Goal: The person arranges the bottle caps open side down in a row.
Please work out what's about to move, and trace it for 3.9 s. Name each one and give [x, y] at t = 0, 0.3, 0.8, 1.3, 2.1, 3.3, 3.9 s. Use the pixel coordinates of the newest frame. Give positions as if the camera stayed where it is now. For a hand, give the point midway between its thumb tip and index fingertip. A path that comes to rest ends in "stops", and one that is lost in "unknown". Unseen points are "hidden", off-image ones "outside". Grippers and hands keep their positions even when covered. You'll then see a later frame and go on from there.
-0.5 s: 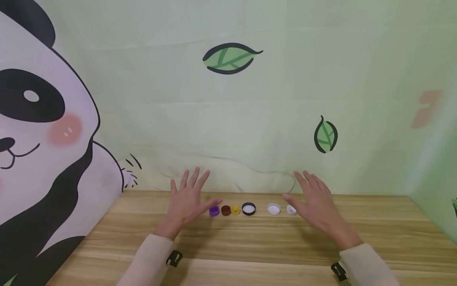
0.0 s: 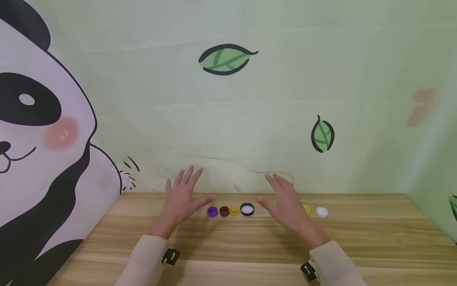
left hand: [207, 180] [203, 178] [202, 180] [201, 184] [205, 193] [208, 206] [208, 203]
right hand: [257, 183] [245, 184] [233, 187] [228, 189] [219, 195] [212, 206] [208, 203]

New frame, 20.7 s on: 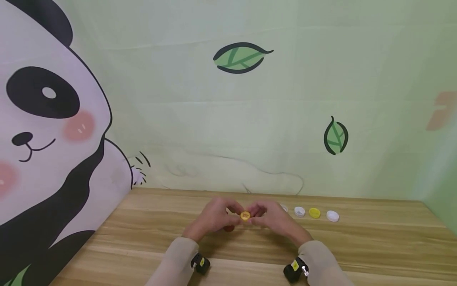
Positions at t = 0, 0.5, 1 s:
small orange-yellow bottle cap: [245, 215] [244, 222] [244, 226]

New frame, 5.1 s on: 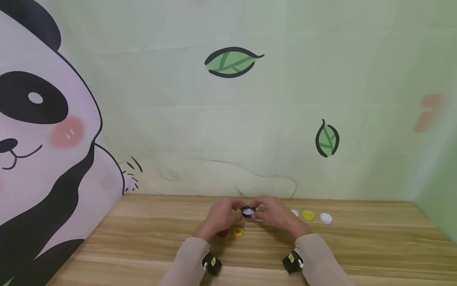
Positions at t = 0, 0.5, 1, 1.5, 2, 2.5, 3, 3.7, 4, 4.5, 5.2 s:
black bottle cap with white liner: [248, 211] [248, 209] [251, 212] [252, 212] [253, 214] [253, 214] [254, 218] [255, 225] [255, 227] [255, 230] [254, 232]
left hand: [241, 207] [241, 205] [243, 206] [245, 204] [247, 209] [248, 210] [248, 213] [248, 220] [248, 222] stops
right hand: [246, 207] [248, 206] [249, 210] [250, 205] [251, 204] [250, 209] [251, 214] [252, 220] [252, 223] stops

